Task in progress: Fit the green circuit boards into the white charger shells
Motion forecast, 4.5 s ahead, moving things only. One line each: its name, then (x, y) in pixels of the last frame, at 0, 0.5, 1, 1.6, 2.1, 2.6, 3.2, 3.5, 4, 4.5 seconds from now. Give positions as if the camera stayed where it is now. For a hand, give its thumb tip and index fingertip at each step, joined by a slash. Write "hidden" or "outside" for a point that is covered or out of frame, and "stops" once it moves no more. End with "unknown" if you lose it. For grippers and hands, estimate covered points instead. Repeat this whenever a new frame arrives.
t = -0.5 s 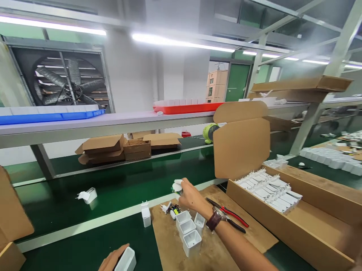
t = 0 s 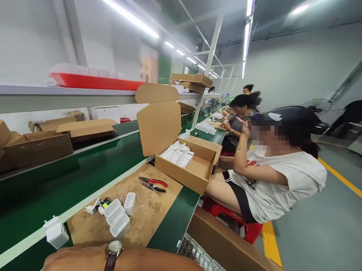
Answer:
green circuit board with plug: (92, 214) outside outside (62, 266) outside outside outside outside outside outside

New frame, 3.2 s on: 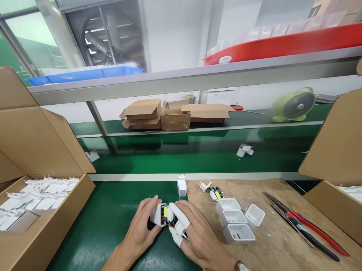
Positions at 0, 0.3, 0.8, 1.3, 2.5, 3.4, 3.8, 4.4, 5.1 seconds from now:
white charger shell: (158, 215) (158, 214) (158, 215) (163, 217) (166, 219) (165, 212) (165, 216) stops
left hand: (160, 219)/(158, 197) (161, 220)/(158, 197) (161, 221)/(158, 198) (162, 223)/(163, 204) (165, 205)/(156, 214) (154, 211)/(160, 201) (167, 229)/(165, 207) (167, 226)/(162, 207) (165, 224)/(156, 202)
right hand: (181, 227)/(171, 209) (183, 228)/(172, 207) (183, 230)/(171, 209) (174, 226)/(166, 212) (180, 239)/(170, 231) (177, 222)/(163, 213) (182, 227)/(167, 210) (173, 224)/(165, 213) (172, 213)/(165, 210)

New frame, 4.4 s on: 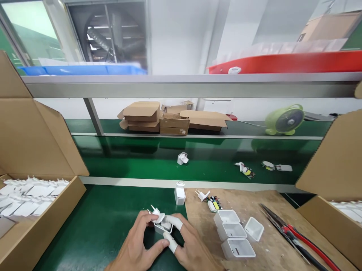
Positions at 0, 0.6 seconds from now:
right hand: (170, 235)/(161, 222) (171, 225)/(162, 220)

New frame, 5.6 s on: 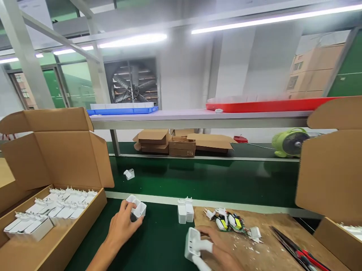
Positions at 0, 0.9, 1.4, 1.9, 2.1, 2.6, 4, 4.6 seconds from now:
white charger shell: (192, 247) (142, 214) (142, 216) (167, 237) (169, 238) (167, 247) (169, 241) (171, 240)
white charger shell: (139, 209) (128, 208) (126, 211) stops
white charger shell: (132, 203) (121, 207) stops
green circuit board with plug: hidden hidden (231, 227) (219, 256) (213, 270) (199, 249) (181, 239) (180, 238)
left hand: (138, 215)/(137, 210) (137, 224)/(144, 216) (142, 223)/(142, 221) (174, 248)/(168, 250) (174, 249)/(169, 250) (171, 259)/(169, 254) (167, 251)/(165, 218) (169, 250)/(169, 219)
right hand: (196, 255)/(189, 246) (203, 217)/(199, 200) (247, 244)/(233, 221) unknown

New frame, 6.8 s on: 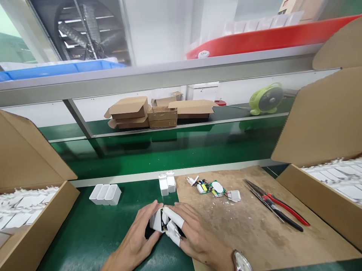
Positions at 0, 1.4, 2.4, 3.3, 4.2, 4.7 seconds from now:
left hand: (157, 227)/(155, 202) (150, 209)/(152, 201) (155, 212)/(158, 207) (162, 230)/(157, 200) (157, 217)/(152, 203) (162, 229)/(152, 202)
right hand: (177, 229)/(164, 209) (164, 224)/(159, 218) (167, 229)/(153, 221) (173, 223)/(159, 221) (165, 226)/(160, 204) unknown

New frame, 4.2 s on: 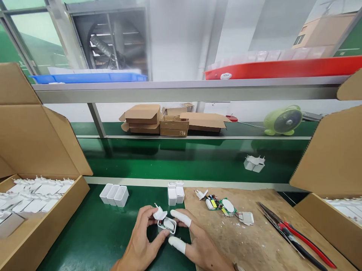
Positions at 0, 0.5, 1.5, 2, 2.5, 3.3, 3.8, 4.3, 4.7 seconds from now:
white charger shell: (167, 226) (168, 231) (166, 229) (164, 227) (166, 226) (165, 196) stops
white charger shell: (122, 196) (122, 196) (122, 196) (122, 196) (122, 196) (122, 196) (149, 208) (159, 226) (158, 226)
green circuit board with plug: (227, 207) (227, 207) (227, 207) (227, 207) (227, 207) (227, 207) (227, 207) (236, 213) (186, 221)
left hand: (163, 227)/(160, 211) (168, 241)/(161, 210) (163, 234)/(167, 222) (164, 235)/(167, 222) (163, 236)/(172, 225) (152, 199)/(154, 184) (152, 215)/(147, 218) (158, 230)/(160, 209) (160, 235)/(163, 211)

